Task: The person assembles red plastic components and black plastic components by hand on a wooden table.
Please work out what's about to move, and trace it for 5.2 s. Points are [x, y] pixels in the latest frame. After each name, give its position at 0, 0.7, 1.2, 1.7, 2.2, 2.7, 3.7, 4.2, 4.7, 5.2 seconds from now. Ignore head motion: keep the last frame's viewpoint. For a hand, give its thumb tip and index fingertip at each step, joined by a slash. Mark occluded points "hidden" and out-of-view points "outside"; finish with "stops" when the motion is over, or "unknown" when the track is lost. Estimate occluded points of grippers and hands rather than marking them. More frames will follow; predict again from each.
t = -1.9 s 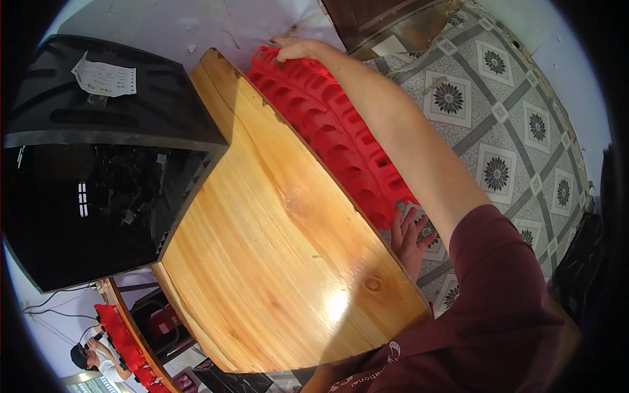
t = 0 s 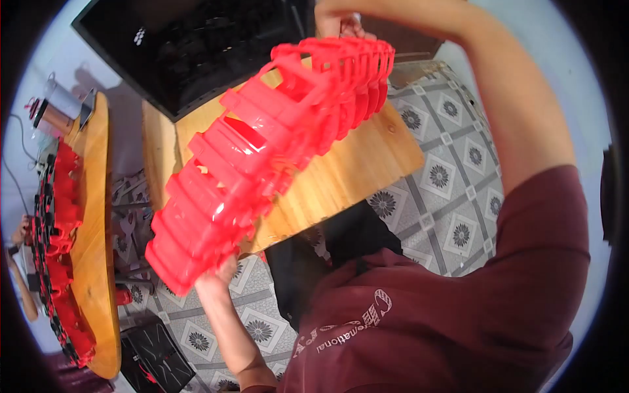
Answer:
stack of red plastic shells: [265, 147] [234, 123] [259, 127] [264, 121] [230, 133] stops
red plastic toy car shell: hidden hidden hidden [356, 95] [374, 76] [245, 180] [240, 192] [249, 250] [251, 240] [252, 244]
black plastic chassis plate: hidden hidden hidden hidden hidden hidden [261, 62] [319, 174] [316, 179] [262, 236]
left hand: [195, 232]/[213, 217] [148, 212]/[161, 197] [172, 158]/[143, 157] [352, 123]/[336, 87] [332, 125]/[318, 81] [229, 211]/[231, 158] [222, 215]/[215, 180] [230, 272]/[225, 234] [242, 255]/[205, 241] [248, 250]/[205, 223]
right hand: [346, 11]/[356, 38] [206, 94]/[193, 84] [307, 38]/[309, 33] [370, 92]/[365, 91] [391, 83]/[383, 79] [237, 33]/[235, 33] [255, 61]/[247, 50] [341, 154]/[333, 148] [300, 191]/[303, 179] [299, 251]/[275, 250]

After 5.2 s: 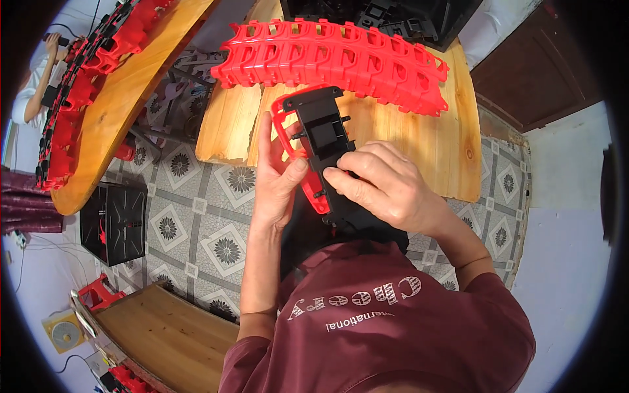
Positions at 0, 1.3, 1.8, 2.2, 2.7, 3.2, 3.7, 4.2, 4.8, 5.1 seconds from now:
red plastic toy car shell: [305, 157] [326, 156] [121, 94] hidden hidden hidden hidden hidden hidden hidden
black plastic chassis plate: [329, 152] [333, 155] [117, 86] hidden hidden hidden hidden hidden hidden hidden
red plastic toy car shell: hidden hidden hidden [436, 89] [461, 95] [374, 170] [345, 171] [353, 148] [343, 142] [343, 147]
black plastic chassis plate: hidden hidden hidden hidden hidden hidden [436, 114] [414, 124] [370, 133] [362, 137]
left hand: [303, 157]/[267, 114] [325, 160]/[271, 116] [103, 93]/[105, 91] [102, 61]/[89, 84] [424, 107]/[413, 62] [364, 150]/[362, 127] [323, 144]/[329, 134] [327, 130]/[324, 113] [330, 133]/[302, 107] [330, 136]/[301, 106]
right hand: [350, 190]/[336, 171] [330, 116]/[316, 87] [355, 126]/[345, 69] [449, 98]/[452, 92] [480, 95]/[471, 96] [416, 34]/[410, 13] [453, 116]/[448, 121] [434, 127]/[421, 109] [383, 163]/[398, 150] [378, 167]/[393, 150]

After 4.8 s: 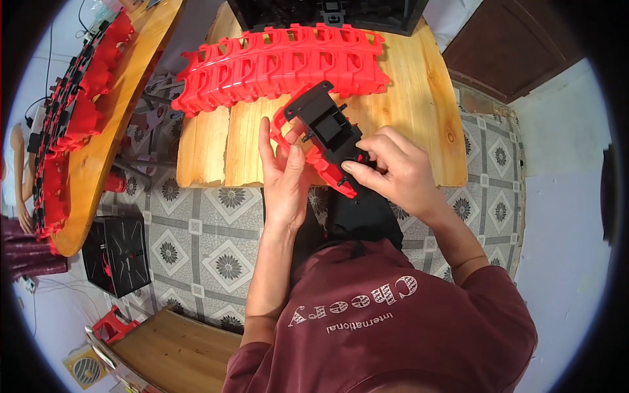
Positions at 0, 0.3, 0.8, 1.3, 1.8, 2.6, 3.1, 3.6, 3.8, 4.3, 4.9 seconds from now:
red plastic toy car shell: [313, 149] [312, 155] [318, 151] [222, 173] [65, 186] hidden hidden hidden hidden hidden hidden
black plastic chassis plate: [334, 138] [327, 143] [323, 153] [230, 184] [47, 183] hidden hidden hidden hidden hidden hidden
red plastic toy car shell: hidden hidden hidden hidden [359, 60] [424, 88] [362, 140] [325, 119] [305, 116] [296, 132] [310, 135]
black plastic chassis plate: hidden hidden hidden hidden hidden hidden hidden [374, 14] [380, 18] [316, 117] [321, 132]
left hand: [294, 144]/[267, 121] [294, 148]/[265, 121] [318, 146]/[272, 113] [240, 192]/[151, 171] [42, 182]/[48, 173] [375, 103]/[346, 52] [322, 147]/[328, 120] [292, 116]/[298, 104] [267, 115]/[285, 104] [280, 113]/[276, 98] [320, 133]/[276, 94]
right hand: [353, 166]/[365, 150] [348, 171]/[361, 152] [316, 123]/[314, 98] [286, 211]/[259, 136] [323, 161]/[304, 127] [430, 69]/[420, 76] outside [374, 7]/[378, 3] [385, 13]/outside [346, 142]/[330, 125] [330, 106]/[326, 69]

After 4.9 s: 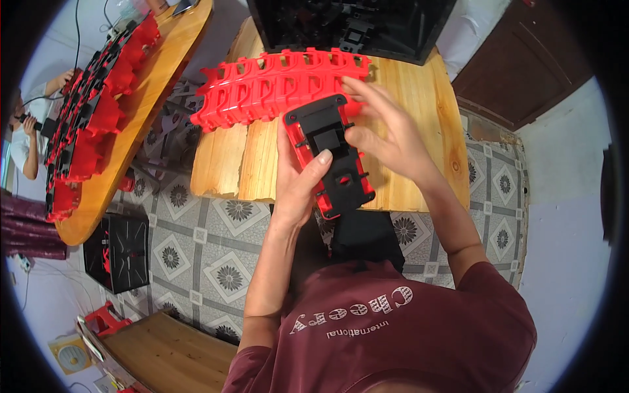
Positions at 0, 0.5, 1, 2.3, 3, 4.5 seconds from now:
red plastic toy car shell: [322, 159] [189, 206] [49, 253] hidden hidden hidden
black plastic chassis plate: [331, 155] [247, 201] [43, 253] hidden hidden hidden
red plastic toy car shell: hidden hidden [334, 82] [425, 121] [330, 162] [359, 161]
black plastic chassis plate: hidden hidden hidden hidden [369, 54] [365, 160]
left hand: [331, 156]/[292, 116] [235, 212]/[173, 188] [39, 253]/[42, 251] [356, 116]/[349, 77] [300, 143]/[310, 141] [352, 140]/[323, 99]
right hand: [342, 132]/[340, 97] [307, 243]/[250, 142] [362, 151]/[349, 129] [435, 92]/[425, 87] [373, 47]/[369, 42] [358, 121]/[344, 99]

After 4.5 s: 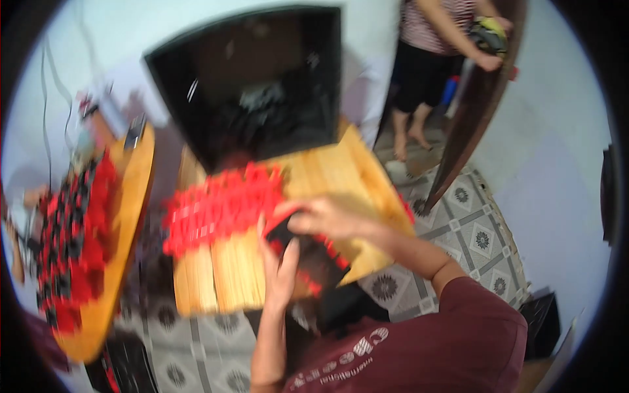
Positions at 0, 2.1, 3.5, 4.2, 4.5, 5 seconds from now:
red plastic toy car shell: [271, 193] [307, 197] [277, 246] [272, 256] [275, 255] [250, 250]
black plastic chassis plate: hidden hidden hidden [280, 243] [280, 247] [259, 252]
left hand: [292, 242]/[262, 217] [255, 235]/[235, 211] [255, 245]/[246, 237] [263, 246]/[235, 234] [278, 251]/[236, 232] [255, 264]/[207, 251]
right hand: [290, 228]/[276, 212] [306, 203]/[307, 172] [283, 137]/[282, 130] [308, 253]/[293, 247] [300, 253]/[289, 236] [290, 279]/[263, 225]

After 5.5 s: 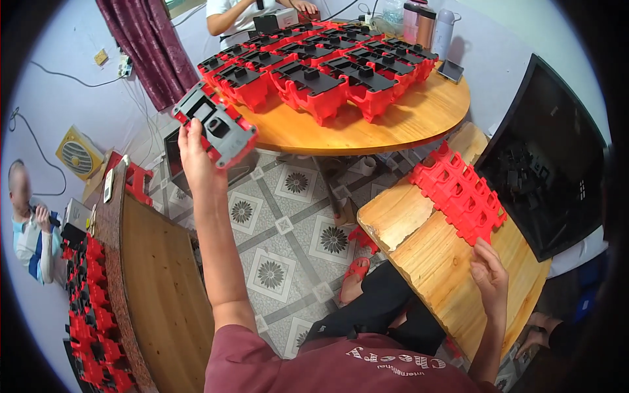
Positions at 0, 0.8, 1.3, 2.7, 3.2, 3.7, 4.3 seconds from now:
red plastic toy car shell: [218, 128] [281, 117] [290, 116] hidden hidden hidden hidden
black plastic chassis plate: [214, 125] [276, 100] [285, 102] hidden hidden hidden hidden
red plastic toy car shell: hidden hidden hidden [481, 223] [499, 290] [469, 285] [454, 274]
left hand: [195, 122]/[192, 119] [258, 98]/[256, 93] [309, 114]/[261, 91] [464, 209]/[468, 189] [491, 275]/[493, 245] [464, 269]/[471, 264] [449, 257]/[450, 252]
right hand: [475, 268]/[478, 245] [387, 139]/[400, 90] [371, 104]/[377, 58] [500, 212]/[501, 212] [520, 283]/[521, 267] [541, 197]/[546, 192] [493, 295]/[498, 286]

